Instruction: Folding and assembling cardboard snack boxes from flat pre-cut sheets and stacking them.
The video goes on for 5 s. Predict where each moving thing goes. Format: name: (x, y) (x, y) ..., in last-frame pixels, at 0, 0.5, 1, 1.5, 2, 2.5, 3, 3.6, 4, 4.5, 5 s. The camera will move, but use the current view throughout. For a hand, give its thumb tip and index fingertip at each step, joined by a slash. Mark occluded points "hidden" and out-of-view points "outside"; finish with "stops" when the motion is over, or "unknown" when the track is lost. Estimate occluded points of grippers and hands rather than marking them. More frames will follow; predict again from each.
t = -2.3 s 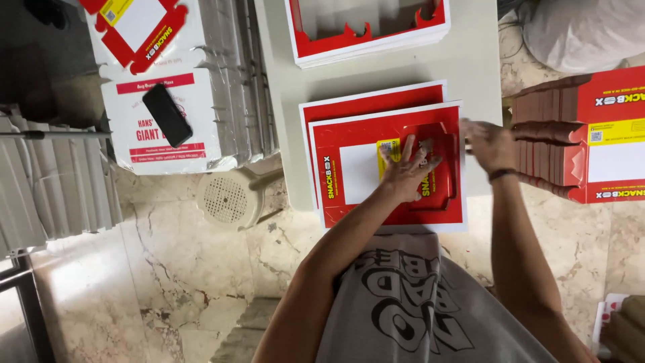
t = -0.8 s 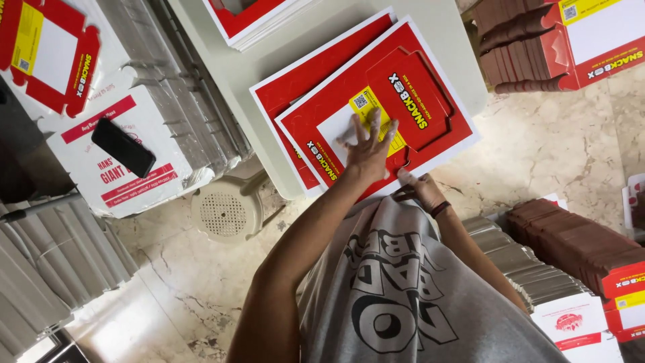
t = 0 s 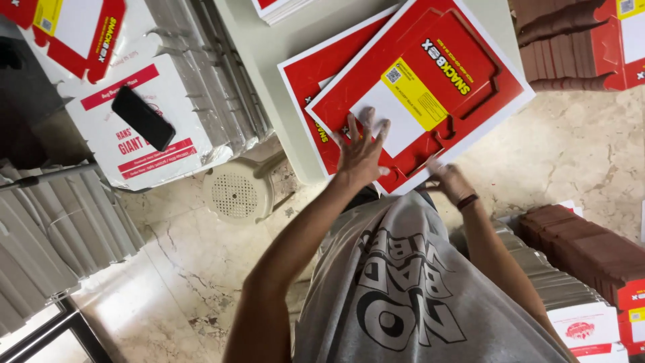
bunch of red Snackbox die-cut blanks: (416, 96) (415, 91) (418, 99) (420, 100) (359, 125) (368, 126) (378, 106) (383, 105) (400, 101) (404, 96) (407, 106)
left hand: (386, 172)/(387, 122) (379, 163)/(393, 112) (357, 134)/(381, 93) (359, 112)/(345, 76) (358, 201)/(356, 204) (414, 190)/(415, 165) (432, 139)/(456, 89) (432, 126)/(437, 97) (425, 145)/(427, 105) (428, 141)/(435, 93) (409, 154)/(424, 106)
right hand: (425, 155)/(420, 172) (394, 173)/(398, 174) (388, 183)/(400, 180) (410, 170)/(404, 180) (470, 95)/(465, 96) (426, 161)/(436, 178) (448, 132)/(466, 147) (469, 131)/(475, 141) (520, 111)/(507, 131) (442, 145)/(427, 162) (424, 160)/(421, 187)

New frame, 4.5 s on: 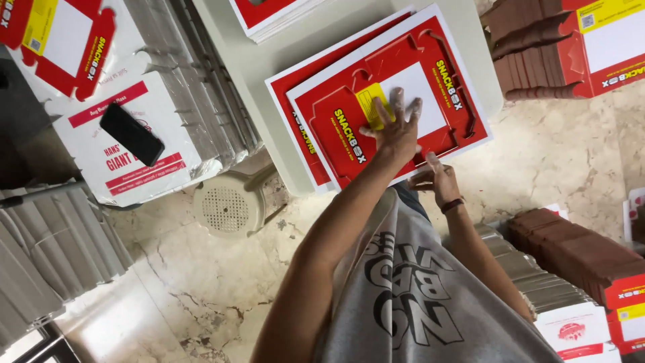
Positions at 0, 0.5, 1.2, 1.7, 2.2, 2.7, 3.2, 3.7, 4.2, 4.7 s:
bunch of red Snackbox die-cut blanks: (387, 107) (390, 116) (393, 122) (390, 125) (389, 125) (389, 125) (389, 125) (389, 125) (391, 127) (439, 139)
red and white cardboard offcut frames: hidden hidden hidden hidden (384, 121) outside outside outside outside outside
left hand: (412, 149)/(416, 103) (395, 162)/(406, 115) (325, 117)/(307, 71) (323, 118)/(314, 84) (305, 135)/(292, 98) outside outside outside (343, 130)/(303, 113) (384, 138)/(372, 112)
right hand: (425, 153)/(412, 169) (409, 167)/(407, 193) (482, 148)/(498, 150) (462, 136)/(471, 121) (469, 136)/(474, 119) (414, 9)/outside outside outside (459, 81)/(463, 74) (498, 143)/(500, 137)

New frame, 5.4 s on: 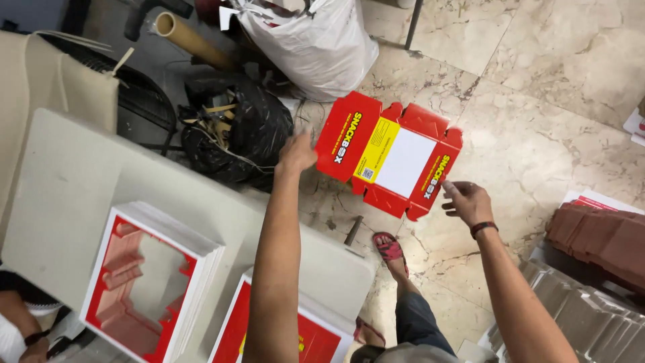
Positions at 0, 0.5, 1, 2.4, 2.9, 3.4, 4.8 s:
bunch of red Snackbox die-cut blanks: (387, 155) (391, 153) (369, 170) stops
bunch of white-bordered red Snackbox sheets: (287, 338) (287, 338) (287, 338) (287, 338) (287, 338) (280, 336) (303, 356)
left hand: (318, 153)/(313, 126) (326, 169)/(323, 147) (284, 313)/(250, 303) unknown
right hand: (446, 179)/(452, 182) (459, 132)/(457, 122) (410, 214)/(408, 204) unknown

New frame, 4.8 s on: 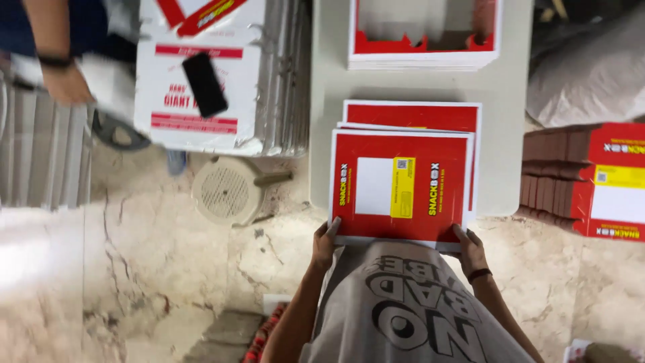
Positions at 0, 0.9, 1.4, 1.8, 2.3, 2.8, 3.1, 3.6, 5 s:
bunch of white-bordered red Snackbox sheets: (401, 187) (435, 177) (414, 173) (404, 186) (402, 186) (406, 181) (403, 183) (400, 182) (407, 178)
left hand: (343, 214)/(341, 215) (339, 140)/(339, 142) (344, 214)/(327, 185) (349, 186)/(324, 172) (356, 143)/(349, 134) (359, 133)/(352, 122) (358, 138)/(350, 125) (395, 167)/(388, 134) (423, 199)/(441, 176)
right hand: (454, 223)/(455, 225) (573, 161)/(531, 173) (482, 240)/(494, 213) (467, 222)/(455, 222) (457, 216)/(451, 224) (453, 215)/(449, 221) (452, 217)/(443, 223) (450, 219)/(442, 225) (464, 201)/(467, 218)

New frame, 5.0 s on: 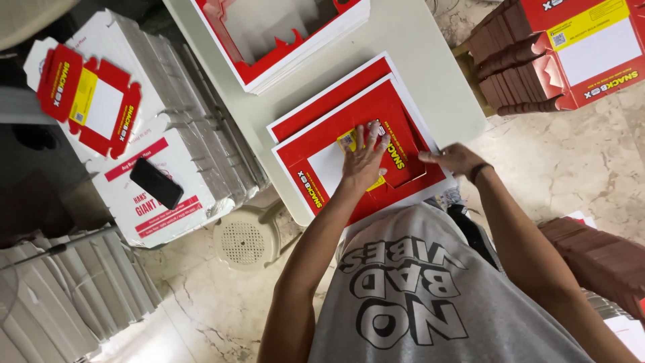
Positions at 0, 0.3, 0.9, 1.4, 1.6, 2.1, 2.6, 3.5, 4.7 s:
bunch of white-bordered red Snackbox sheets: (361, 157) (359, 149) (360, 152) (364, 149) (368, 146) (368, 147) (375, 147) stops
left hand: (384, 168)/(389, 138) (390, 173)/(402, 132) (391, 176)/(405, 137) (398, 170)/(401, 127) (399, 168)/(404, 126) (390, 181)/(405, 144) (403, 185)/(415, 143) (376, 187)/(394, 151) (358, 209)/(348, 182)
right hand: (415, 154)/(435, 163) (405, 137)/(420, 140) (392, 111)/(409, 119) (375, 96)/(391, 109) (397, 81)/(408, 97) (450, 162)/(452, 169) (409, 174)/(417, 170) (392, 189)/(399, 208) (370, 198)/(380, 217)

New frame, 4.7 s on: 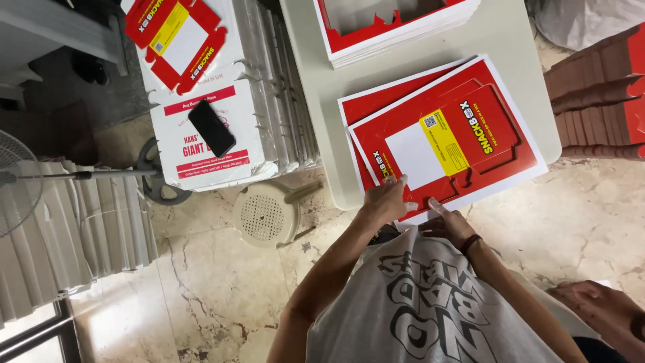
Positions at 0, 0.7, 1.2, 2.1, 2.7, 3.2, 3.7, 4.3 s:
bunch of white-bordered red Snackbox sheets: (443, 143) (444, 143) (450, 132) (439, 136) (448, 135) (411, 145) stops
left hand: (412, 205)/(405, 177) (413, 208)/(422, 166) (415, 197)/(434, 157) (399, 171)/(416, 133) (390, 145)/(376, 124) (409, 227)/(413, 224) (353, 155)/(333, 154) (469, 177)/(464, 140)
right hand: (427, 197)/(427, 221) (406, 202)/(415, 219) (427, 202)/(431, 201) (425, 216)/(414, 216) (449, 197)/(447, 214) (471, 132)/(493, 112) (465, 184)/(469, 195) (475, 160)/(490, 163)

